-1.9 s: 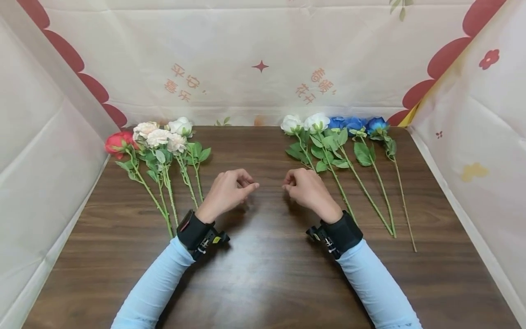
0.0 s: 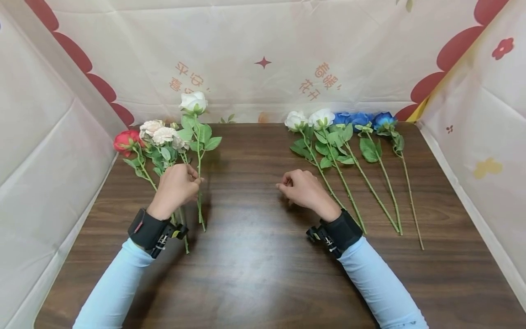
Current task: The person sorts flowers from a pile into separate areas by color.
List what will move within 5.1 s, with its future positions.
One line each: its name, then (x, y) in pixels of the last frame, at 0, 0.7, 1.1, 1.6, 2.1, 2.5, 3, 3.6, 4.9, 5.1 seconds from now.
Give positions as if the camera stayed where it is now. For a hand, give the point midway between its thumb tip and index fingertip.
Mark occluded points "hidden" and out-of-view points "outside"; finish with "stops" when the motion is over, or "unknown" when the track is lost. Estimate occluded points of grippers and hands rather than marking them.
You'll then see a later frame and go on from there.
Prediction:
white rose: (199, 155) (207, 155) (245, 162) (267, 158) (268, 159) (279, 163) (285, 164) (286, 162) stops
left hand: (209, 180) (217, 183) (254, 193) (276, 192) (278, 193) (269, 177) (265, 174) (264, 174) stops
right hand: (287, 189) (286, 189) (275, 187) (273, 180) (275, 182) (293, 183) (303, 176) (302, 176) (290, 179) (290, 181)

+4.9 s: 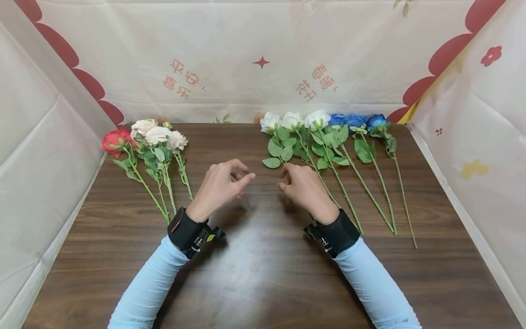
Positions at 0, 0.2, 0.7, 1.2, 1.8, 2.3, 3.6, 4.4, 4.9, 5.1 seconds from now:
pale pink flower sprig: (165, 172) (165, 172) (165, 172) (165, 172) (165, 177) (164, 172) (267, 170) (270, 168) (253, 169) (254, 168)
left hand: (260, 176) (260, 177) (209, 183) (176, 185) (179, 189) (177, 184) (275, 189) (275, 188) (226, 154) (219, 151)
right hand: (289, 181) (289, 183) (281, 188) (278, 189) (278, 190) (279, 190) (271, 175) (276, 174) (262, 169) (262, 163)

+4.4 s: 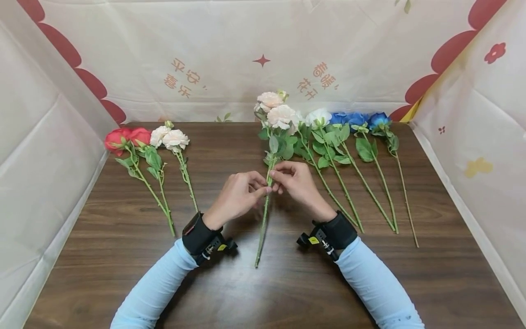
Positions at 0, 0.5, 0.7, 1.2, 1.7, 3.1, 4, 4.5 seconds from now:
pale pink flower sprig: (271, 167) (254, 168) (254, 167) (263, 166) stops
left hand: (275, 188) (226, 153) (219, 150) (219, 149) (217, 147) (200, 177) (197, 175) (196, 176)
right hand: (277, 173) (263, 169) (262, 162) (278, 163) (279, 166) (282, 180) stops

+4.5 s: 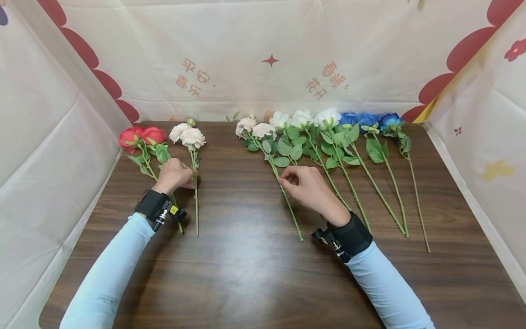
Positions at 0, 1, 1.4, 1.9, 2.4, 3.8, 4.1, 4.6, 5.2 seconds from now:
pale pink flower sprig: (195, 168) (217, 172) (258, 175) (279, 172) (281, 172) (259, 187) (261, 188) stops
left hand: (204, 175) (226, 178) (267, 184) (288, 184) (289, 185) (198, 130) (200, 130) (207, 133) (236, 156)
right hand: (287, 182) (284, 184) (279, 180) (285, 176) (286, 176) (270, 192) (273, 191) (275, 187) (294, 175)

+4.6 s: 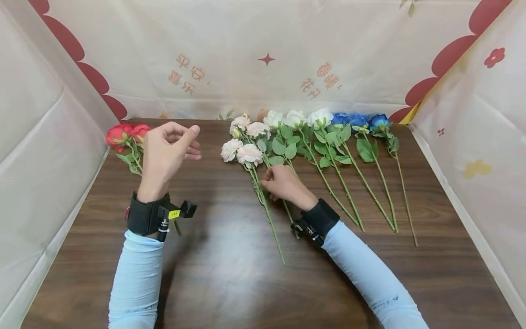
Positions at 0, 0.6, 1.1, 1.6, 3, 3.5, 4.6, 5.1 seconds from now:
red flower: (141, 133) (141, 133) (141, 133) (141, 133) (171, 171) (174, 169) (261, 182) (280, 182)
left hand: (206, 132) (234, 156) (180, 173) (167, 174) (174, 174) (177, 168) (262, 181) (282, 185)
right hand: (271, 186) (291, 174) (291, 173) (291, 175) (290, 176) (288, 177) (282, 175) (282, 176)

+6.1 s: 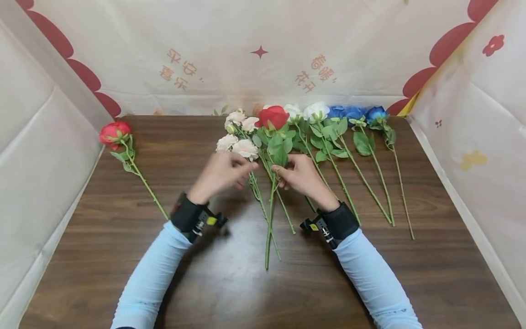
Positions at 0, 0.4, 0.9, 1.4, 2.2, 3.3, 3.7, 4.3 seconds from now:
red flower: (275, 179) (237, 185) (200, 162) (205, 162) (208, 163) stops
left hand: (260, 167) (177, 128) (145, 121) (151, 121) (149, 121) (169, 130) (138, 151) (143, 162)
right hand: (281, 172) (242, 175) (211, 148) (212, 149) (218, 144) (272, 178) stops

